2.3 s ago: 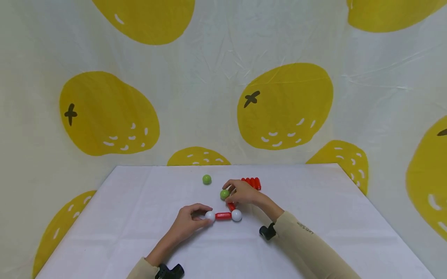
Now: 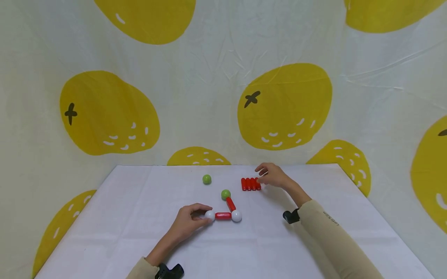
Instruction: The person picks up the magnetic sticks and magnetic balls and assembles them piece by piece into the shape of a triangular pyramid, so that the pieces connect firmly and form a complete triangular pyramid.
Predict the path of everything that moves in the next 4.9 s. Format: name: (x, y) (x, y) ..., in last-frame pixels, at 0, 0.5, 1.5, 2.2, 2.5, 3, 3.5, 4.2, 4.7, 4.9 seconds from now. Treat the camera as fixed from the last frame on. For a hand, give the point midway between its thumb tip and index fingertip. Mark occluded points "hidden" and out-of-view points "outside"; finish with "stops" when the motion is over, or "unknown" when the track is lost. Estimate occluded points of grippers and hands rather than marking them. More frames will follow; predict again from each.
red magnetic stick: (258, 184) (258, 184) (259, 186) (260, 185) (261, 183) (256, 184) (240, 188) (220, 202) (216, 206) (215, 205)
right hand: (261, 177) (263, 182) (264, 182) (264, 181) (265, 179) (260, 180) (243, 185) (223, 197) (220, 200) (220, 201)

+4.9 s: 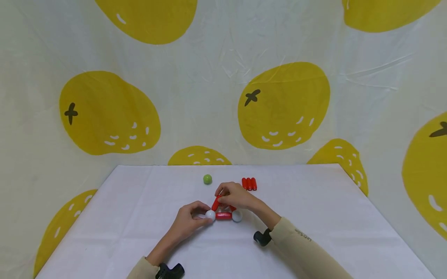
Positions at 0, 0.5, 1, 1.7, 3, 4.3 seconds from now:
right hand: (221, 199) (221, 201) (232, 195) (238, 204) (236, 208) (235, 209)

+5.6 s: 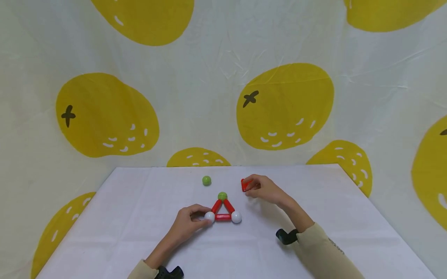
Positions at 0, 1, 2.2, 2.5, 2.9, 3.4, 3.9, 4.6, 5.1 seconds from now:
red magnetic stick: (253, 185) (253, 185) (255, 184) (255, 181) (253, 185) (248, 192) (237, 199) (233, 206) (232, 208)
right hand: (249, 189) (257, 182) (259, 182) (260, 180) (257, 182) (250, 190) (240, 199) (235, 205) (235, 207)

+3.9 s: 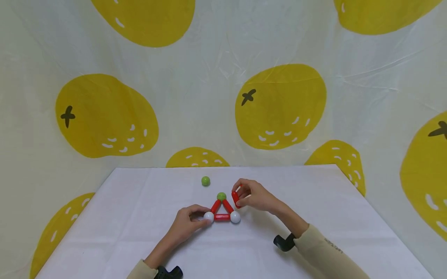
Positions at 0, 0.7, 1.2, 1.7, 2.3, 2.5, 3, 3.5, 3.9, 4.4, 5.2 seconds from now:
red magnetic stick: (236, 199) (232, 206) stops
right hand: (239, 199) (234, 205) (234, 206) (232, 206) (232, 205) (236, 201) (249, 184) (254, 181) stops

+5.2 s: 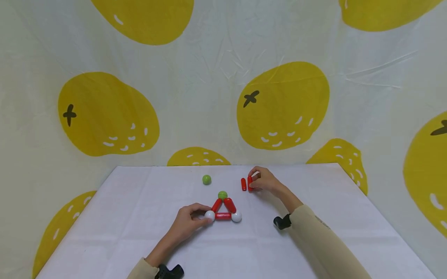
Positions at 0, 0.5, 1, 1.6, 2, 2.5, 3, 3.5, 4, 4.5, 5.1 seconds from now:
red magnetic stick: (250, 184) (245, 183) (230, 187) (223, 188) stops
right hand: (254, 181) (248, 182) (232, 186) (225, 188) (226, 190) (225, 191) (225, 191) (235, 186) (250, 179) (249, 180) (248, 183)

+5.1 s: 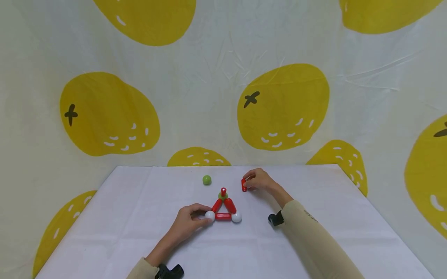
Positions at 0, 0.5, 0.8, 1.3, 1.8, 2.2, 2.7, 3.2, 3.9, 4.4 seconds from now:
red magnetic stick: (244, 185) (244, 185) (244, 185) (244, 185) (243, 185) (240, 186) (234, 188) (226, 191) (215, 204) (213, 206)
right hand: (248, 183) (248, 183) (248, 183) (248, 182) (247, 182) (245, 183) (238, 185) (230, 188) (219, 201) (218, 204)

